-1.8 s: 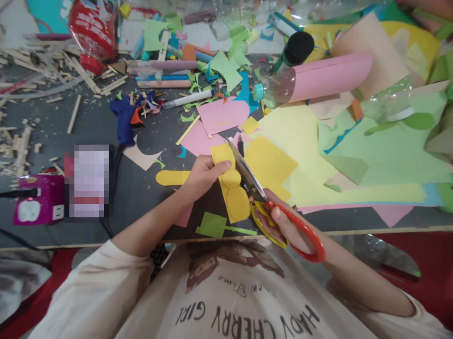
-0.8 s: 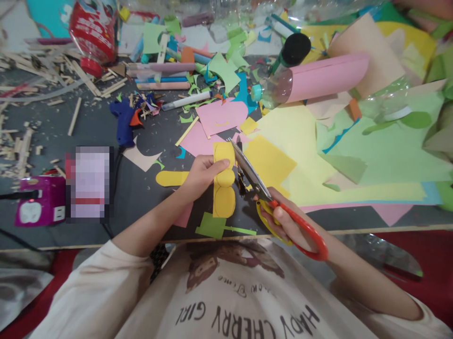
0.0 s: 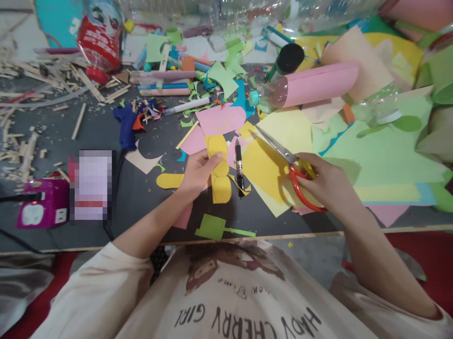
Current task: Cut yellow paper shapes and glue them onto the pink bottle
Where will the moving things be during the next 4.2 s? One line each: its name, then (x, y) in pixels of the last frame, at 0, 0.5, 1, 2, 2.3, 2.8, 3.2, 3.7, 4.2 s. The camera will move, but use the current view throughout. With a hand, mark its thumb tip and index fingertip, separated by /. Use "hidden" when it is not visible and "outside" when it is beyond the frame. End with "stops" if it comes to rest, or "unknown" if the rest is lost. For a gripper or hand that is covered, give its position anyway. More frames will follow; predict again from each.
scissors with red and yellow handles: (292, 163) (301, 156) (301, 156) (301, 156) (301, 156) (301, 156) (301, 156) (297, 158) (301, 171)
yellow three-lobed paper cutout: (219, 169) (228, 177) (237, 166) (220, 147) (217, 146) (214, 150) (208, 149) (201, 143) (201, 146)
left hand: (230, 152)/(222, 164) (241, 170)/(219, 180) (237, 168)/(225, 169) (241, 167)/(229, 167) (239, 165)/(227, 172) (237, 169)/(228, 177) (234, 167)/(227, 174) (229, 161)/(222, 172) (228, 161)/(224, 172)
right hand: (289, 173)/(290, 162) (264, 160)/(262, 163) (244, 149)/(249, 156) (238, 163)/(243, 170) (238, 164)/(240, 171) (236, 166)/(238, 174) (239, 157)/(239, 169) (303, 172)/(300, 155) (295, 183)/(290, 173)

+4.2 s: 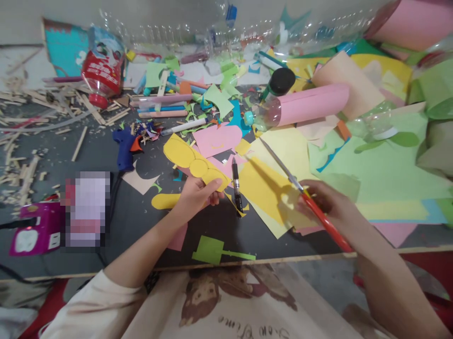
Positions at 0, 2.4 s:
scissors with red and yellow handles: (301, 190) (261, 226)
right hand: (296, 203)/(291, 191) (269, 240)/(252, 235)

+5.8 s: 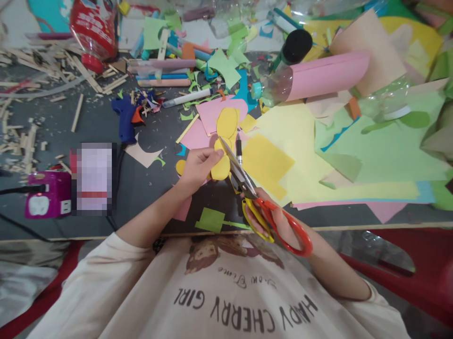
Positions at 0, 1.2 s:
left hand: (231, 150)/(215, 169) (241, 162)/(230, 178)

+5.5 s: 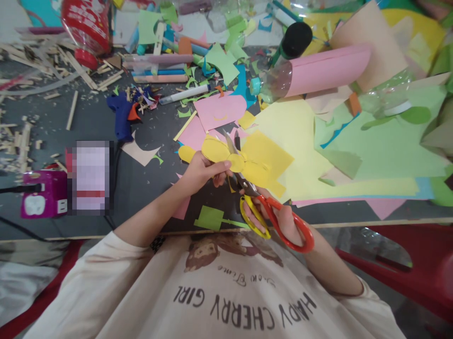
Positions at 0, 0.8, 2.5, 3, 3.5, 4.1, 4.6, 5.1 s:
scissors with red and yellow handles: (256, 195) (258, 196) (260, 197) (261, 197) (261, 198) (260, 197) (261, 197) (289, 177)
yellow three-lobed paper cutout: (236, 161) (236, 163) (230, 177) (226, 177) (220, 181) (220, 184) (215, 182) (212, 167)
left hand: (239, 167)/(229, 176) (238, 167)/(229, 176) (234, 161)/(220, 171) (230, 159)/(220, 169) (231, 154)/(221, 168) (233, 159)/(220, 172) (228, 158)/(219, 171) (218, 143)/(215, 149)
right hand: (286, 210)/(249, 214) (281, 208)/(238, 199) (279, 215)/(249, 207) (274, 216)/(245, 202) (276, 215)/(249, 209) (281, 219)/(245, 204) (277, 219)/(250, 208) (275, 185)/(277, 175)

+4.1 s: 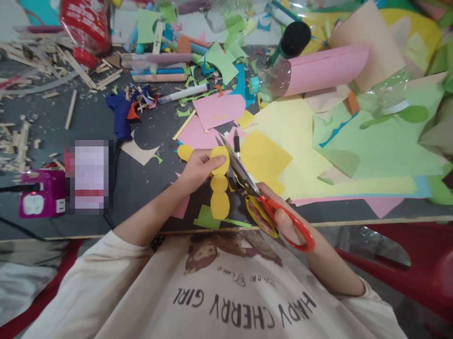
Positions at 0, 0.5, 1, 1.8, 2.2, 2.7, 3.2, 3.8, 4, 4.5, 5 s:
scissors with red and yellow handles: (259, 196) (260, 196) (288, 176) (307, 150) stops
yellow three-lobed paper cutout: (219, 183) (214, 181) (211, 166) (217, 166) (236, 133) (244, 125) (240, 126) (235, 130) stops
blue hot glue gun: (121, 110) (121, 110) (121, 110) (121, 110) (121, 110) (119, 105) (146, 108) (178, 111) (185, 117) stops
left hand: (232, 158)/(219, 171) (227, 157)/(218, 170) (217, 142)/(215, 148) (224, 145)/(213, 134) (188, 122)/(177, 109) (136, 115)/(109, 118) unknown
right hand: (279, 217)/(245, 203) (275, 217)/(249, 206) (274, 184)/(276, 174) (222, 183)/(214, 165) (230, 148)/(225, 133) (235, 137)/(240, 109) (234, 140)/(234, 106) (231, 146)/(231, 109) stops

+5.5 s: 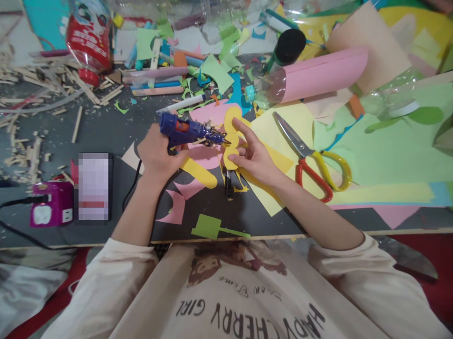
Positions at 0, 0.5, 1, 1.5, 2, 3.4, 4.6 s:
yellow three-lobed paper cutout: (232, 138) (232, 138) (231, 138) (228, 143) (229, 142) (231, 141) (225, 147)
blue hot glue gun: (185, 131) (189, 133) (183, 128) (186, 130) (190, 135) (171, 117) (113, 123)
yellow rounded paper strip: (198, 171) (198, 171) (198, 171) (198, 171) (198, 171) (198, 171) (215, 188)
left hand: (183, 149)/(177, 121) (181, 151)/(180, 126) (175, 147)/(172, 127) (179, 148)/(177, 123) (181, 150)/(183, 125) (171, 137)/(157, 119) (226, 160)/(223, 134)
right hand: (227, 157)/(228, 118) (227, 156)/(228, 118) (227, 155)/(228, 118) (221, 159)/(220, 123) (223, 158)/(222, 122) (227, 158)/(228, 116) (221, 165)/(221, 122)

